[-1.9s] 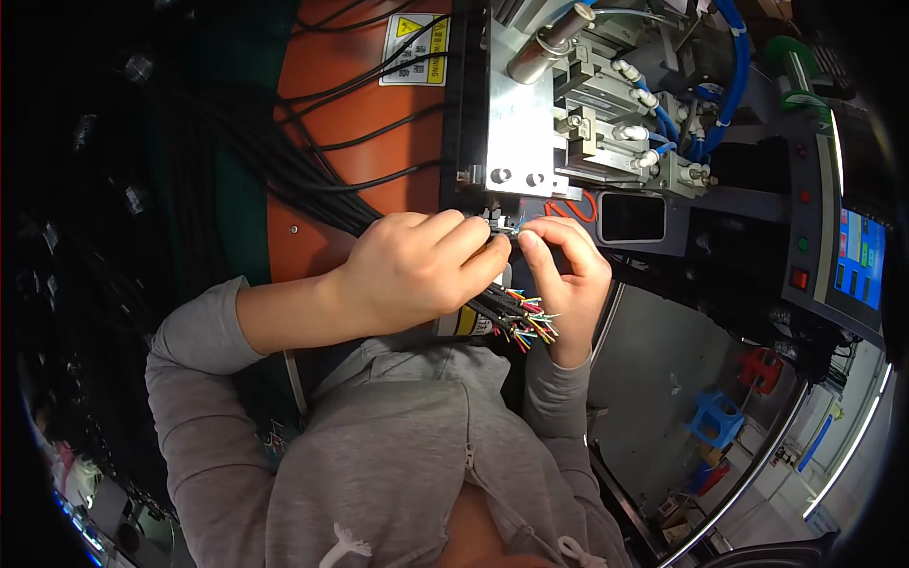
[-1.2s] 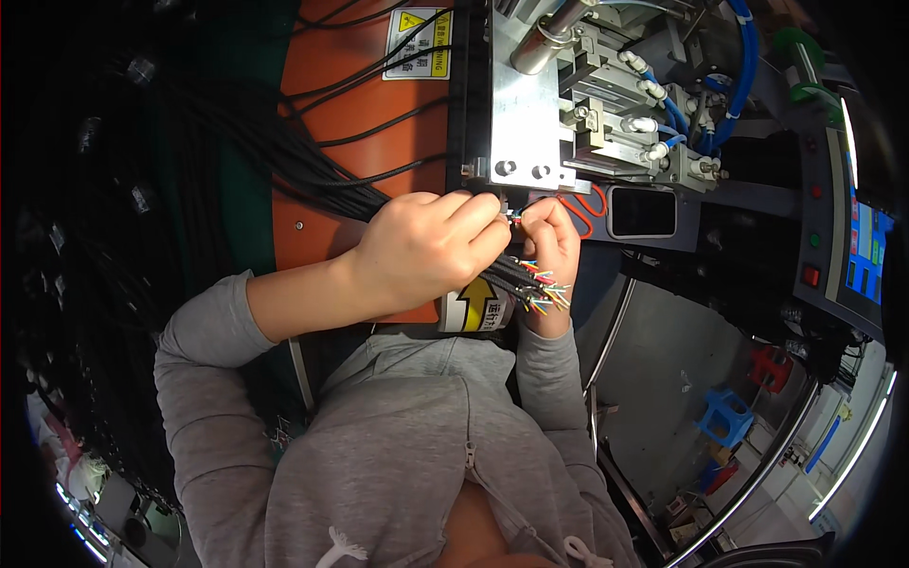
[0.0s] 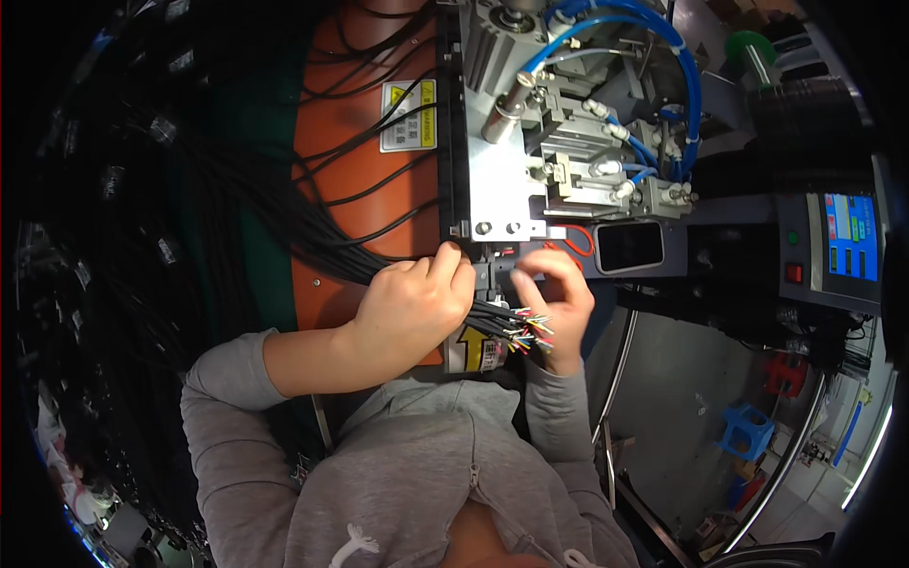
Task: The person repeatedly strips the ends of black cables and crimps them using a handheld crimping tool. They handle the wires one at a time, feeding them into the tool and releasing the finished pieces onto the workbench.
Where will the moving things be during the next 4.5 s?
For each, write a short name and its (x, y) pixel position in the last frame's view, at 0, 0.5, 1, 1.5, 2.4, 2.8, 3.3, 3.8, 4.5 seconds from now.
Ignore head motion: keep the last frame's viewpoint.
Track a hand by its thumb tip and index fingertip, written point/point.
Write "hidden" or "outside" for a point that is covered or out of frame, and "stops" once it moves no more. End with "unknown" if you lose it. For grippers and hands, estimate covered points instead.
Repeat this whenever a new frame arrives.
left hand: (449, 288)/(452, 281) (488, 307)/(495, 284) (483, 307)/(494, 272) (476, 299)/(477, 282) (469, 292)/(494, 267) (468, 283)/(483, 264) (457, 291)/(464, 278) (484, 298)/(488, 274) (468, 299)/(477, 284)
right hand: (512, 280)/(523, 269) (519, 328)/(529, 316) (508, 285)/(531, 269) (506, 274)/(523, 270) (509, 264)/(513, 268) (506, 259)/(507, 253) (491, 305)/(500, 287) (498, 295)/(534, 275) (506, 288)/(523, 284)

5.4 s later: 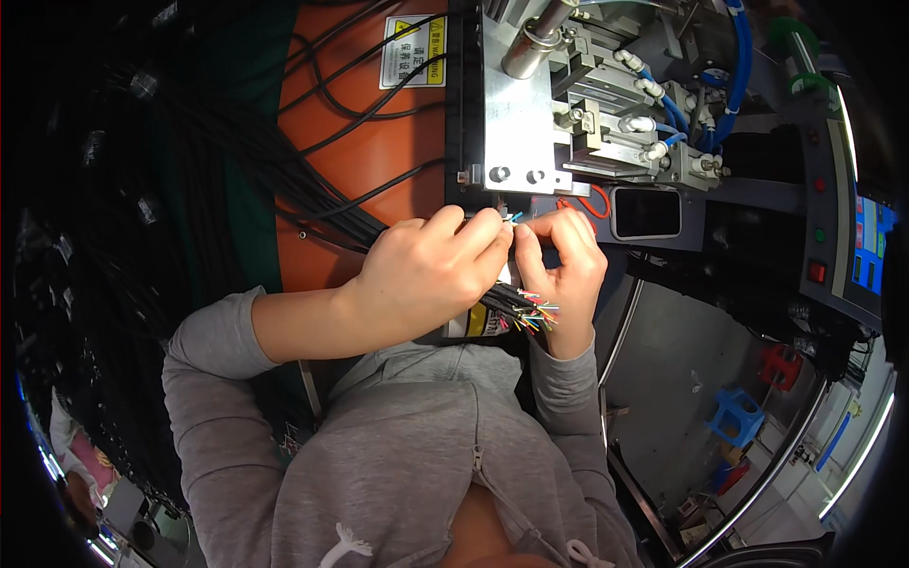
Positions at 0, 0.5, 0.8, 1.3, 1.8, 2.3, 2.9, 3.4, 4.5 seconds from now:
left hand: (475, 251)/(505, 226) (480, 242)/(502, 219) (479, 241)/(501, 218) (479, 240)/(496, 220) (456, 243)/(462, 229) (490, 269)/(513, 235) (482, 252)/(483, 237) (477, 251)/(510, 230) (450, 235)/(448, 226)
right hand: (522, 226)/(528, 231) (519, 218)/(523, 212) (524, 224)/(530, 214) (522, 221)/(528, 215) (525, 226)/(537, 217) (523, 261)/(540, 239) (514, 231)/(537, 224) (529, 225)/(534, 221) (520, 234)/(529, 220)

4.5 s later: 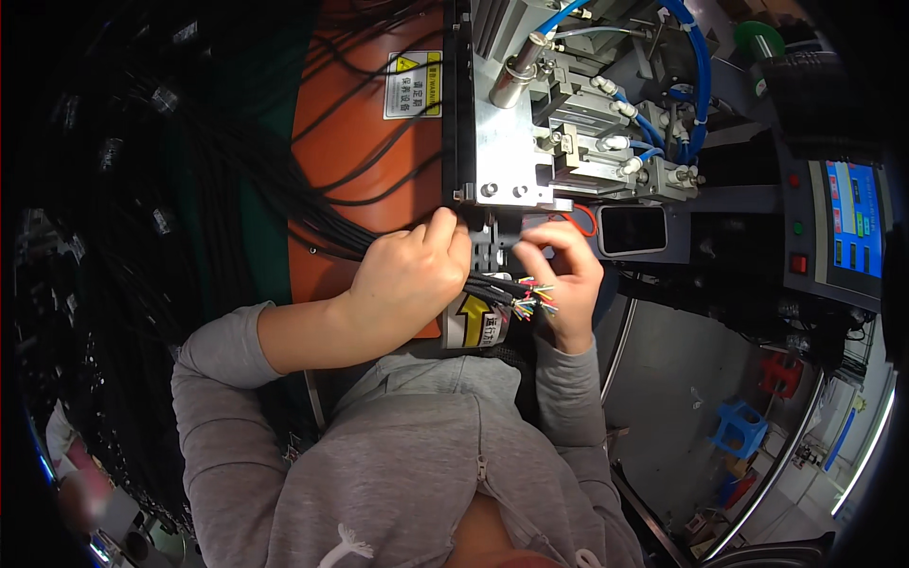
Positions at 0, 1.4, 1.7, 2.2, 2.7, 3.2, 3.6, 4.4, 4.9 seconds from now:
bundle of black cables with coloured wire ends: (327, 226) (331, 212) (337, 218) (334, 228) (326, 220) (356, 193) (331, 194) (336, 208) (335, 211)
left hand: (447, 252)/(445, 243) (472, 263)/(489, 248) (473, 267)/(509, 247) (468, 265)/(494, 237) (443, 262)/(454, 242) (483, 275)/(498, 248) (481, 267)/(482, 245) (471, 269)/(499, 246) (473, 257)/(496, 237)
right hand: (511, 250)/(519, 237) (512, 258)/(533, 257) (523, 248)/(529, 244) (512, 240)/(518, 245) (509, 234)/(515, 229) (503, 274)/(519, 262) (497, 244)/(509, 233) (519, 244)/(526, 241) (508, 239)/(514, 244)

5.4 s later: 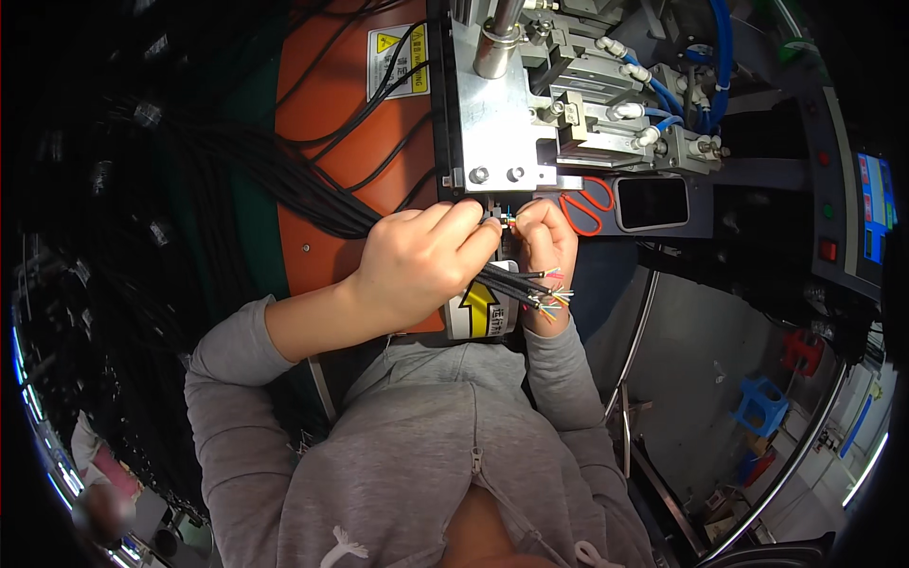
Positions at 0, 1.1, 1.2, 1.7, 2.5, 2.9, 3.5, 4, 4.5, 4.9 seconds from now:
left hand: (476, 243)/(493, 224) (486, 268)/(503, 233) (482, 272)/(503, 233) (486, 275)/(492, 244) (474, 264)/(506, 239) (472, 254)/(503, 224) (468, 240)/(485, 221) (467, 248)/(485, 222) (485, 266)/(494, 240) (496, 269)/(493, 249)
right hand: (517, 216)/(520, 229) (571, 252)/(583, 238) (540, 260)/(554, 245) (498, 259)/(530, 234) (531, 250)/(542, 245) (521, 223)/(526, 226) (517, 210)/(521, 215) (632, 203)/(654, 191) (507, 252)/(539, 230) (507, 254)/(536, 222)

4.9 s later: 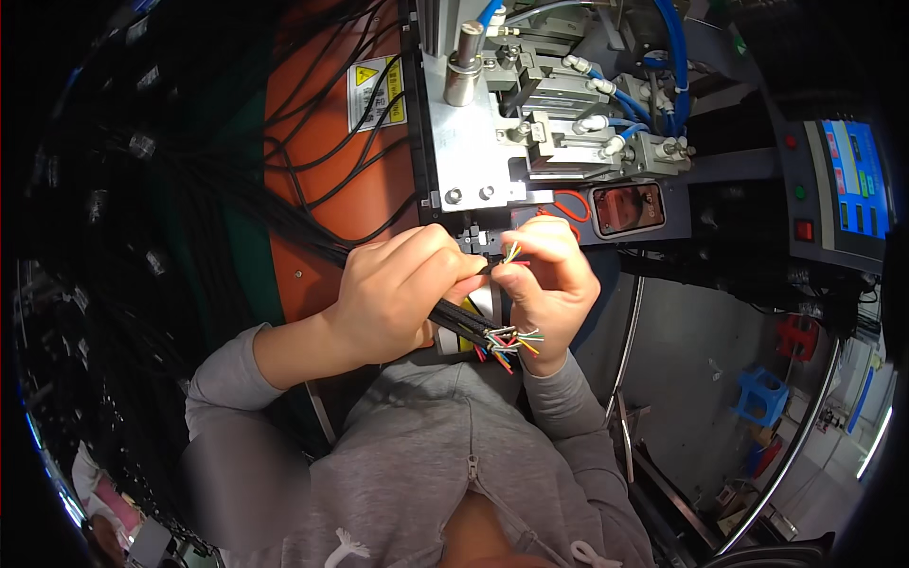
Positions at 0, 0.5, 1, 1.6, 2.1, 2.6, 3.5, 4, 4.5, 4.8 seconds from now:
bundle of black cables with coloured wire ends: (307, 231) (310, 241) (312, 242) (315, 247) (312, 240) (314, 233) (310, 236) (312, 235) (319, 247) (317, 242)
left hand: (476, 284)/(472, 265) (467, 277)/(463, 264) (461, 278)/(489, 248) (459, 273)/(482, 241) (461, 260)/(477, 237) (433, 259)/(436, 246) (472, 277)/(465, 267) (459, 274)/(477, 256) (456, 273)/(482, 243) (459, 263)/(476, 242)
right hand: (485, 268)/(510, 236) (487, 257)/(509, 254) (509, 252)/(515, 247) (499, 238)/(505, 243) (498, 238)/(502, 244) (500, 257)/(509, 235) (492, 255)/(507, 251) (508, 267)/(519, 271) (499, 242)/(505, 244) (497, 239)/(498, 244)

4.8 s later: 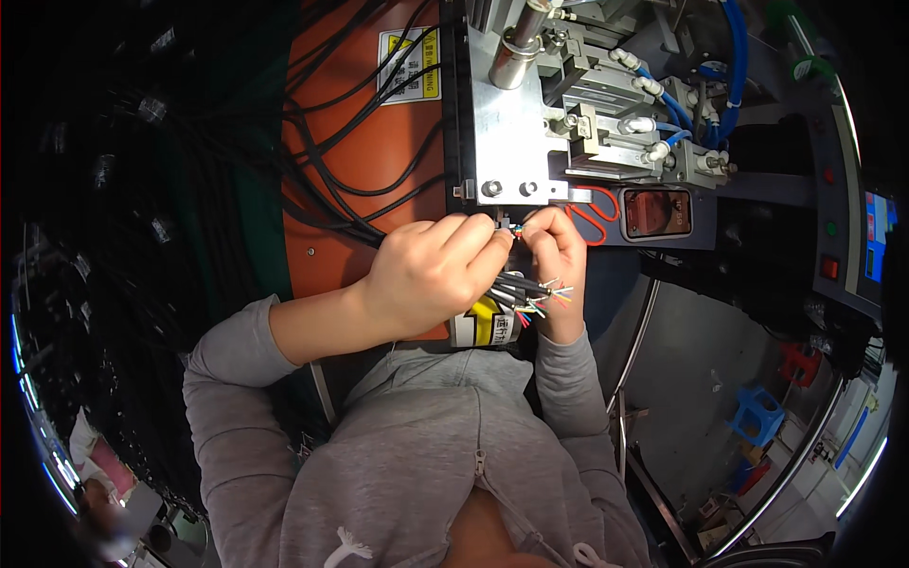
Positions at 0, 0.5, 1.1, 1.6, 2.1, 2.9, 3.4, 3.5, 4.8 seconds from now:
left hand: (483, 253)/(503, 233) (465, 247)/(474, 226) (490, 281)/(513, 250) (497, 284)/(501, 259) (488, 269)/(502, 251) (478, 261)/(508, 242) (482, 257)/(510, 232) (483, 253)/(509, 230) (493, 263)/(488, 252)
right hand: (523, 231)/(524, 236) (523, 287)/(535, 263) (524, 274)/(554, 245) (518, 276)/(538, 243) (517, 268)/(545, 253) (532, 255)/(544, 249) (525, 232)/(533, 237) (525, 230)/(530, 235) (519, 244)/(537, 236)

